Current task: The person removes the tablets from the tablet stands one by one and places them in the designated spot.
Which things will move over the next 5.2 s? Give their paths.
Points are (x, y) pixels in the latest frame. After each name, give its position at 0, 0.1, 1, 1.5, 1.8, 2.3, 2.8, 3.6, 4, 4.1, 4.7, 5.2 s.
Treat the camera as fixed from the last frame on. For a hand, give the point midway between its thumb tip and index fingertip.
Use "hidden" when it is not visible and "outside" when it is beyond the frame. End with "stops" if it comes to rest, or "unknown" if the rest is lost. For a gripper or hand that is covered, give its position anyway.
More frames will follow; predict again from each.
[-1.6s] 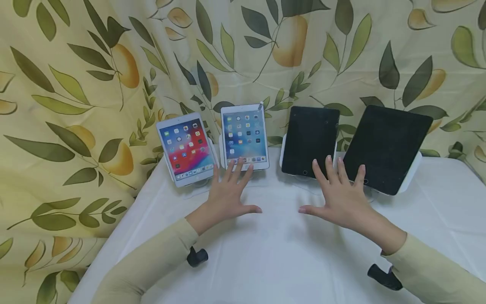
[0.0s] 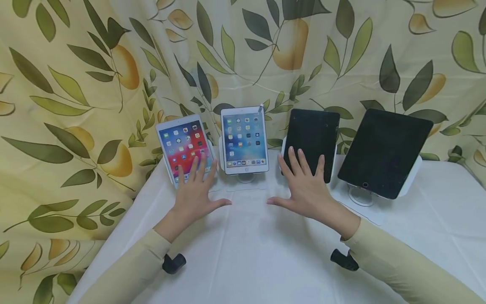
left hand: (232, 181) (230, 180) (198, 162) (189, 165) (190, 166) (186, 167) (185, 169) (184, 173) (185, 173) (184, 174) (182, 171) (179, 169)
right hand: (281, 178) (279, 177) (251, 169) unknown

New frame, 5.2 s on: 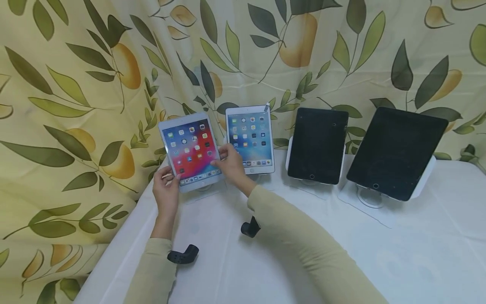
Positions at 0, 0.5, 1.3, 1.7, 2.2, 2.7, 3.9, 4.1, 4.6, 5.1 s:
white tablet with red screen: (191, 152) (196, 156) (202, 164) (210, 175) (214, 191) (219, 204) (218, 220) (217, 224) (218, 229) (217, 228)
left hand: (183, 170) (192, 170) (192, 173) (196, 182) (200, 196) (206, 208) (206, 223) (206, 226) (207, 230) (206, 231)
right hand: (223, 156) (230, 158) (237, 170) (245, 180) (249, 197) (252, 212) (252, 226) (252, 229) (252, 236) (250, 231)

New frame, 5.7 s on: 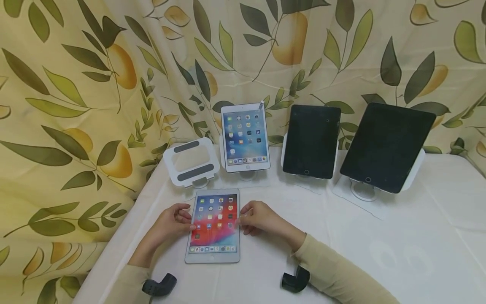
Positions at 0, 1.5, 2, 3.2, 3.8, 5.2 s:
left hand: (202, 216) (232, 169) (237, 155) (236, 142) stops
right hand: (247, 218) (271, 167) (276, 151) (270, 138) (272, 138) (277, 137)

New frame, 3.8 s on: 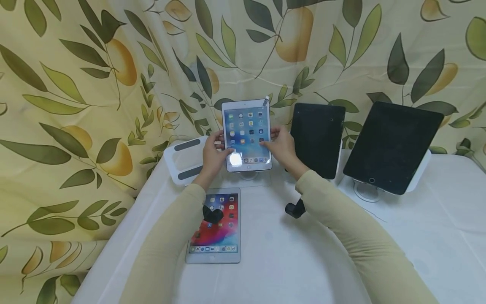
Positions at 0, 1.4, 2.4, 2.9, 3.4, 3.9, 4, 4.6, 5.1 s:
white tablet with blue screen: (247, 135) (249, 139) (264, 175) (274, 194) (276, 208) (273, 214) (273, 216) (273, 219) (273, 221)
left hand: (237, 140) (236, 142) (247, 176) (255, 193) (258, 202) (258, 208) stops
right hand: (275, 137) (280, 136) (297, 171) (308, 190) (306, 204) (304, 211) (303, 213) (301, 215) (301, 217)

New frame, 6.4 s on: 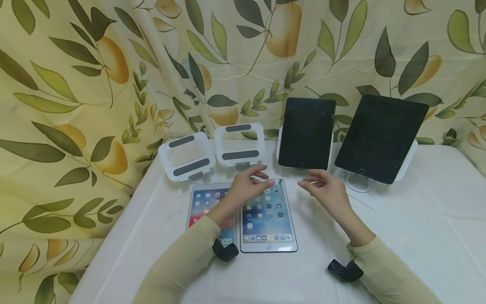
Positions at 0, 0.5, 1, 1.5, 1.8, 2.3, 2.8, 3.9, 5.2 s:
small black tablet: (307, 133) (307, 133) (307, 133) (307, 134) (306, 134) (308, 132) (310, 132) (323, 143) (334, 193)
left hand: (280, 174) (289, 164) (294, 154) (296, 142) (296, 140) (294, 140) (293, 137) (302, 149) (313, 197)
right hand: (311, 177) (319, 168) (333, 150) (334, 134) (337, 136) (338, 135) (340, 136) (357, 149) (373, 194)

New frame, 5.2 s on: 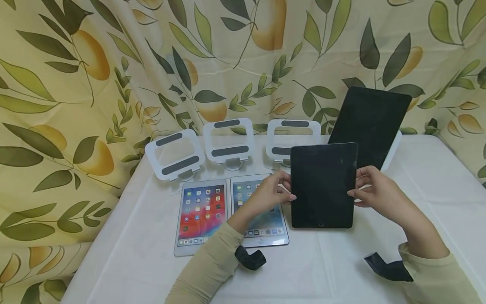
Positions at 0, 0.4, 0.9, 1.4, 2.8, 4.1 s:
small black tablet: (323, 186) (321, 198) (320, 205) (318, 209) (313, 208) (314, 208)
left hand: (303, 191) (302, 196) (300, 204) (299, 207) (294, 196) (305, 176)
right hand: (359, 185) (357, 187) (350, 195) (350, 200) (339, 200) (364, 169)

